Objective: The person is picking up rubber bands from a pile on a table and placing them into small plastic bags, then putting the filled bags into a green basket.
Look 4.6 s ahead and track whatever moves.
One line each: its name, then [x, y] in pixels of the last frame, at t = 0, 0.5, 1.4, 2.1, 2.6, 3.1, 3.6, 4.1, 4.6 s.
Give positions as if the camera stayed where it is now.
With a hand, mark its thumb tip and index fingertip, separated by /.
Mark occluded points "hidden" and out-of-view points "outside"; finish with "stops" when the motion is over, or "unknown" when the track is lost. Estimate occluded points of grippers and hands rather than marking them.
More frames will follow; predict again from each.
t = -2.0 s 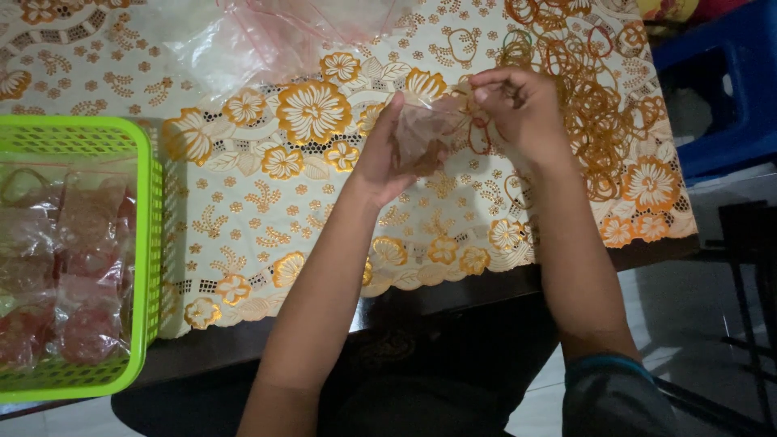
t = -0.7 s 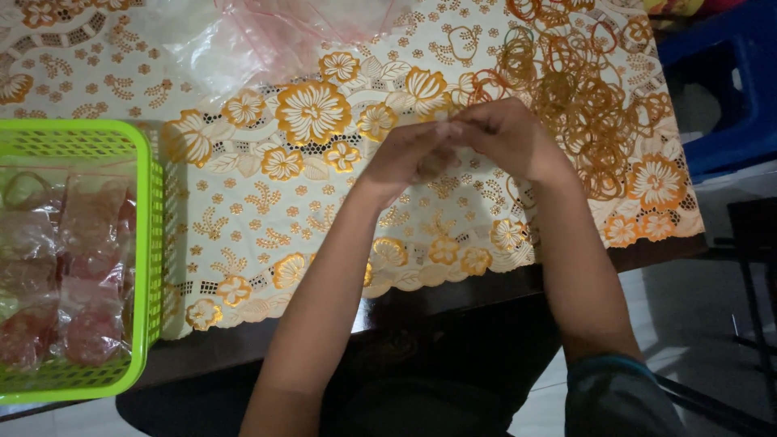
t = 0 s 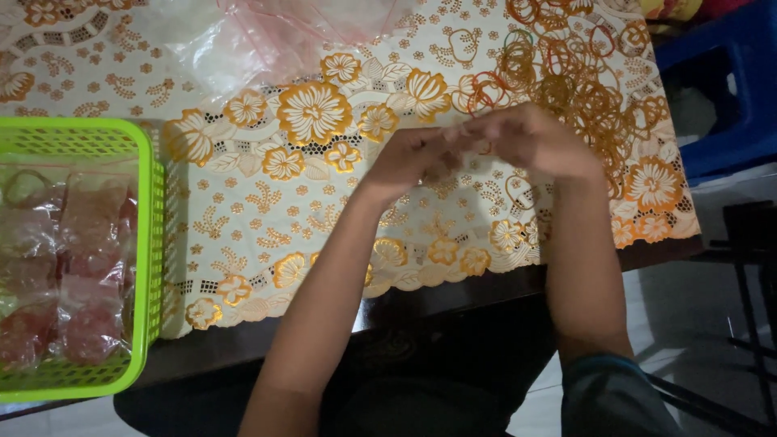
small plastic bag filled with rubber bands: [447, 151] [448, 148] [442, 129] [437, 134] [432, 133] [426, 130] [447, 127] [442, 126] [433, 126]
left hand: [455, 131]/[468, 150] [440, 115]/[455, 148] [447, 121]/[457, 123] [451, 125]/[450, 123] [449, 128]/[446, 120] [445, 126]/[441, 118] [428, 124]/[433, 117] [425, 116]/[423, 109] [422, 118]/[416, 117]
right hand: [482, 133]/[461, 138] [475, 151]/[464, 135] [464, 114]/[463, 118] [461, 131]/[457, 124] [461, 129]/[453, 131] [461, 129]/[453, 125] [478, 123]/[471, 114] [465, 85]/[453, 109] [450, 102]/[431, 124]

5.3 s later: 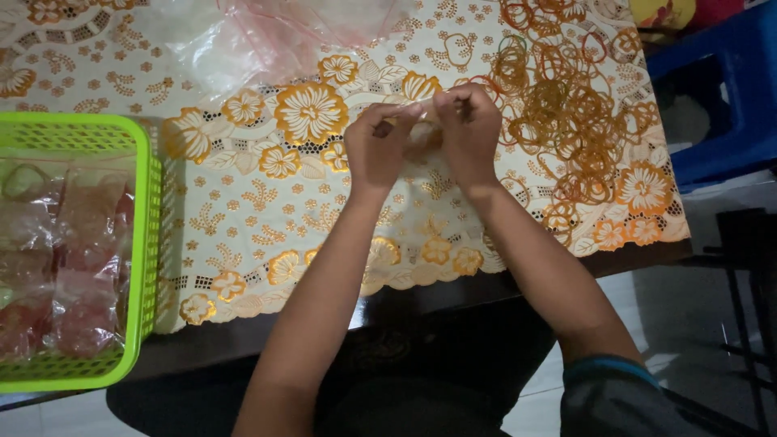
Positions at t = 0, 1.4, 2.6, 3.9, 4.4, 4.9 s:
small plastic bag filled with rubber bands: [424, 127] [417, 124] [370, 133] [63, 275] [63, 268] [75, 263]
left hand: [416, 108]/[411, 110] [401, 108]/[402, 110] [362, 132]/[354, 115] [64, 346]/[38, 317] [98, 337]/[65, 310] [103, 336]/outside
right hand: [439, 93]/[441, 104] [420, 105]/[427, 100] [380, 154]/[374, 114] [57, 286]/[33, 265] [70, 306]/[71, 260] [91, 261]/[47, 208]

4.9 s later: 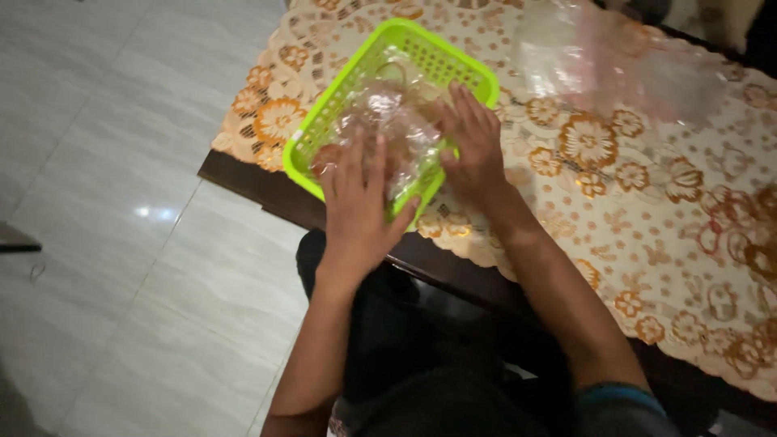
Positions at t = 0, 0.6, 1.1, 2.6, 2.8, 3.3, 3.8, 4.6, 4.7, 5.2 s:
empty clear zip bag: hidden hidden hidden [604, 128] [605, 132] [596, 139] [604, 140] [630, 160] [638, 160] [642, 151]
left hand: [421, 202]/[387, 139] [565, 189]/[573, 136] [584, 123]/[599, 89] [604, 122]/[602, 115] [610, 114]/[614, 112] [587, 117]/[583, 122] [588, 136]/[585, 115] [629, 168]/[633, 151] [639, 174]/[638, 162] [649, 164]/[638, 158]
right hand: [440, 150]/[438, 101] [574, 145]/[605, 110] [592, 135]/[596, 102] [613, 128]/[617, 121] [629, 125]/[620, 126] [623, 126]/[617, 133] [639, 132]/[628, 136] [627, 168]/[626, 163] stops

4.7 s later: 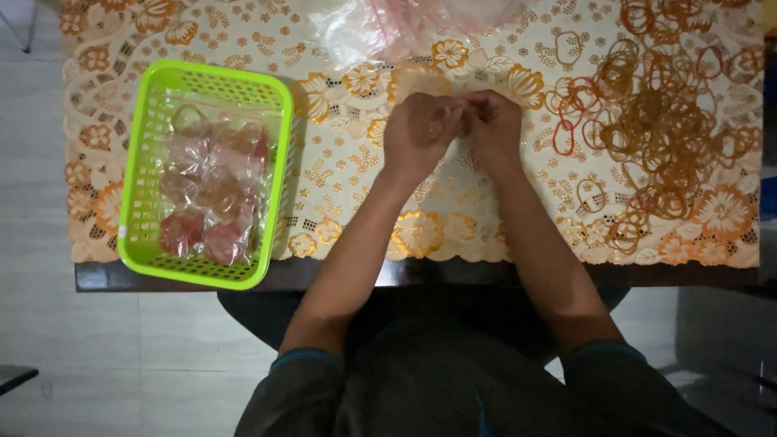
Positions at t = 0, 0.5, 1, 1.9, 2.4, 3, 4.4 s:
left hand: [459, 116]/[454, 104] [457, 108]/[451, 101] [445, 103]/[447, 97] [439, 102]/[445, 97] [441, 100]/[447, 98] [448, 110]/[447, 98] [449, 121]/[443, 115]
right hand: [462, 105]/[459, 101] [453, 106]/[453, 108] [446, 107]/[451, 107] [455, 107]/[454, 108] [462, 104]/[458, 110] [455, 104]/[456, 108] [465, 111]/[468, 98]

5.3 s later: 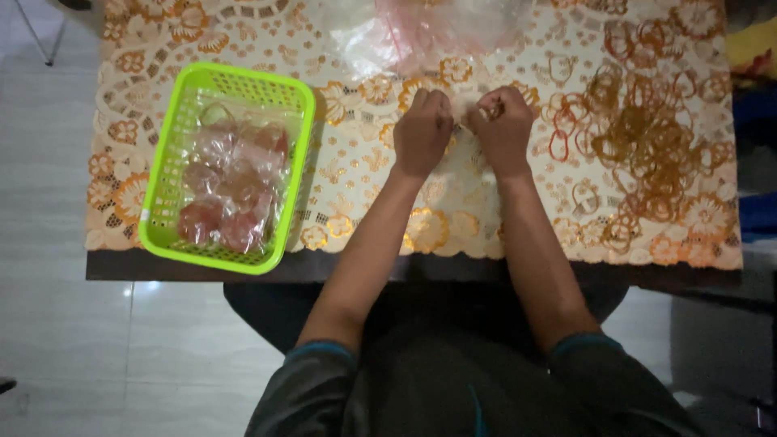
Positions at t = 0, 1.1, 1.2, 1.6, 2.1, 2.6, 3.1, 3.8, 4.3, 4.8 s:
empty clear zip bag: [460, 113] [454, 107] [455, 109] [454, 110] [458, 109] [456, 111] [463, 113] [478, 110] [480, 108] [475, 115]
left hand: [446, 108]/[441, 111] [441, 104]/[417, 81] [441, 104]/[416, 83] [442, 109]/[420, 86] [446, 118]/[435, 98] [445, 123]/[444, 118] [440, 126]/[459, 113] [435, 135]/[457, 120] [445, 122]/[454, 113] [457, 127]/[454, 107]

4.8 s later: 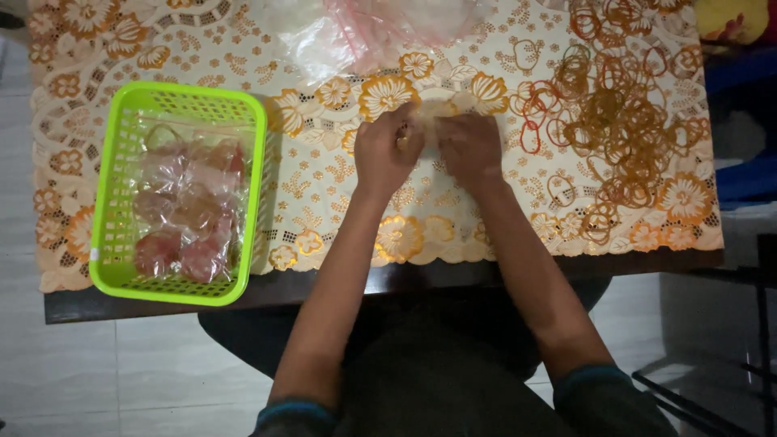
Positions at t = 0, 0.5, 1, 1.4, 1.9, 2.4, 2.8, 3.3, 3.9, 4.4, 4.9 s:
empty clear zip bag: [438, 112] [429, 108] [427, 108] [424, 123] [526, 154] [540, 134] [541, 151] [544, 147] [536, 141] [533, 132] [531, 134]
bunch of brown rubber bands: hidden hidden hidden hidden hidden [634, 112] [639, 97] [626, 101] [633, 98] [619, 109] [625, 105]
left hand: [419, 127]/[413, 107] [449, 142]/[417, 94] [452, 136]/[414, 82] [435, 131]/[414, 88] [512, 131]/[532, 124] [523, 87]/[572, 104] [561, 102]/[568, 116] [535, 103]/[575, 130] [523, 103]/[569, 121] [518, 88]/[563, 107] [518, 89]/[561, 108]
right hand: [438, 136]/[440, 132] [433, 137]/[438, 116] [436, 133]/[433, 108] [422, 140]/[425, 123] [589, 107]/[588, 89] [642, 104]/[645, 93] [636, 86]/[635, 82] [620, 114]/[617, 112] [634, 94]/[640, 92] [642, 101]/[640, 98] [658, 93]/[656, 83]

